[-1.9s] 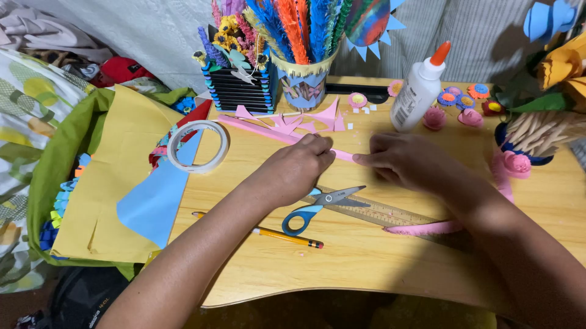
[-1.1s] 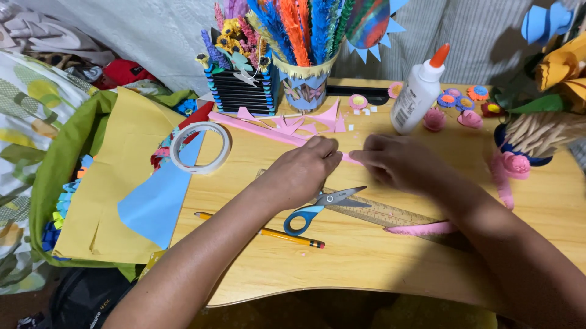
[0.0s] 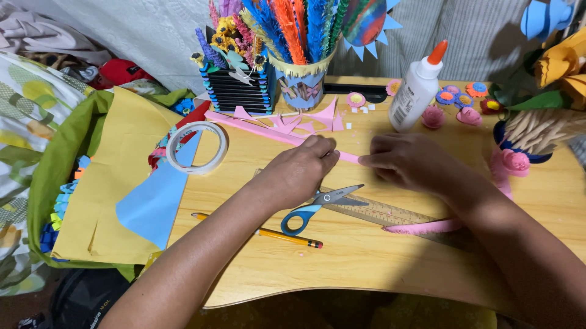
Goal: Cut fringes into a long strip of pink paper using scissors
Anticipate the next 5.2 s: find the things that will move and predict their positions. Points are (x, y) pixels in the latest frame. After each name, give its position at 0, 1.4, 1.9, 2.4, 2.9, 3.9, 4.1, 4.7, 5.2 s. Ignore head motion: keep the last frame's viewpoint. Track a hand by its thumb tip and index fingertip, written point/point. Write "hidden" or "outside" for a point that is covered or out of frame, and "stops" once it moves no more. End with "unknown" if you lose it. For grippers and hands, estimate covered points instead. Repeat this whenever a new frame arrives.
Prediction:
long pink paper strip: (288, 138) (285, 137) (285, 137) (285, 136) (279, 136) (268, 125) (297, 136) (405, 111) (446, 151)
left hand: (319, 168)/(334, 161) (320, 166)/(338, 160) (319, 167)/(336, 161) (319, 167)/(336, 161) (315, 144)/(328, 139) (289, 129)/(280, 133) (312, 138)/(305, 140) (295, 124)/(296, 123) (326, 137)/(324, 135)
right hand: (374, 163)/(370, 167) (369, 161)/(372, 167) (368, 164)/(372, 167) (383, 167)/(368, 166) (360, 164)/(365, 162) (393, 148)/(396, 150) (350, 165)/(348, 140) (381, 119)/(364, 113) (340, 131)/(335, 129)

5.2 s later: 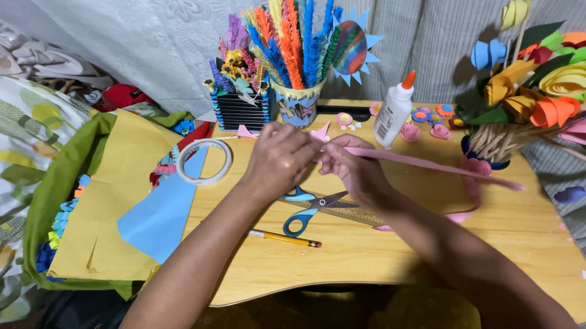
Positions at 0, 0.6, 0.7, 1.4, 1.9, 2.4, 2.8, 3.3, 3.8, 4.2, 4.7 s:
long pink paper strip: (417, 162) (413, 166) (421, 164) (445, 171) (450, 173) (460, 172) (470, 146) (457, 142) stops
blue-handled scissors: (314, 205) (314, 205) (314, 205) (313, 205) (308, 199) (317, 156) (324, 151) (322, 153) stops
left hand: (319, 151)/(317, 150) (309, 149)/(313, 142) (317, 155)/(317, 146) (304, 227)/(296, 208) (297, 218)/(298, 207) (327, 184)/(320, 159) (337, 173)/(327, 152) (333, 176)/(325, 154) (323, 178)/(323, 155) (322, 177)/(322, 154) (328, 178)/(323, 157)
right hand: (329, 147)/(325, 145) (326, 157)/(325, 145) (323, 152)/(324, 145) (340, 143)/(340, 136) (345, 140)/(346, 134) (347, 130)/(346, 124) (344, 114)/(348, 105) (333, 130)/(340, 122) stops

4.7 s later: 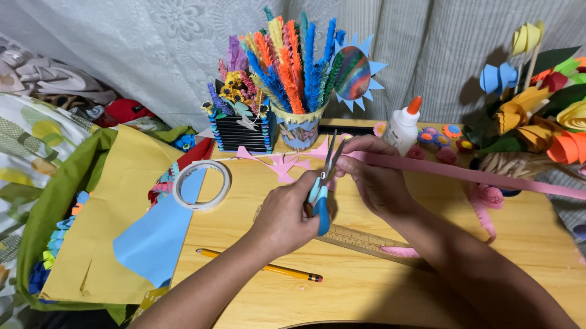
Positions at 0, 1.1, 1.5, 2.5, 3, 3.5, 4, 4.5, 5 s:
long pink paper strip: (464, 174) (467, 178) (467, 177) (468, 180) (467, 180) (466, 181) (470, 187) stops
left hand: (330, 209)/(326, 185) (327, 211)/(326, 189) (332, 214)/(329, 192) (328, 212)/(325, 197) (329, 212)/(325, 198) (326, 212)/(323, 197) stops

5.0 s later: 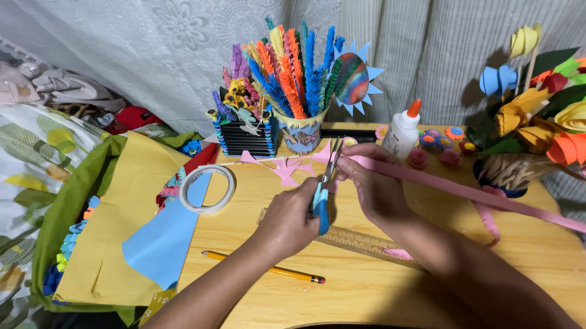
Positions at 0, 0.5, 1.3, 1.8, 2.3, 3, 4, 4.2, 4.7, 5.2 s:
long pink paper strip: (463, 190) (460, 191) (456, 189) (457, 190) (458, 189) (454, 194) stops

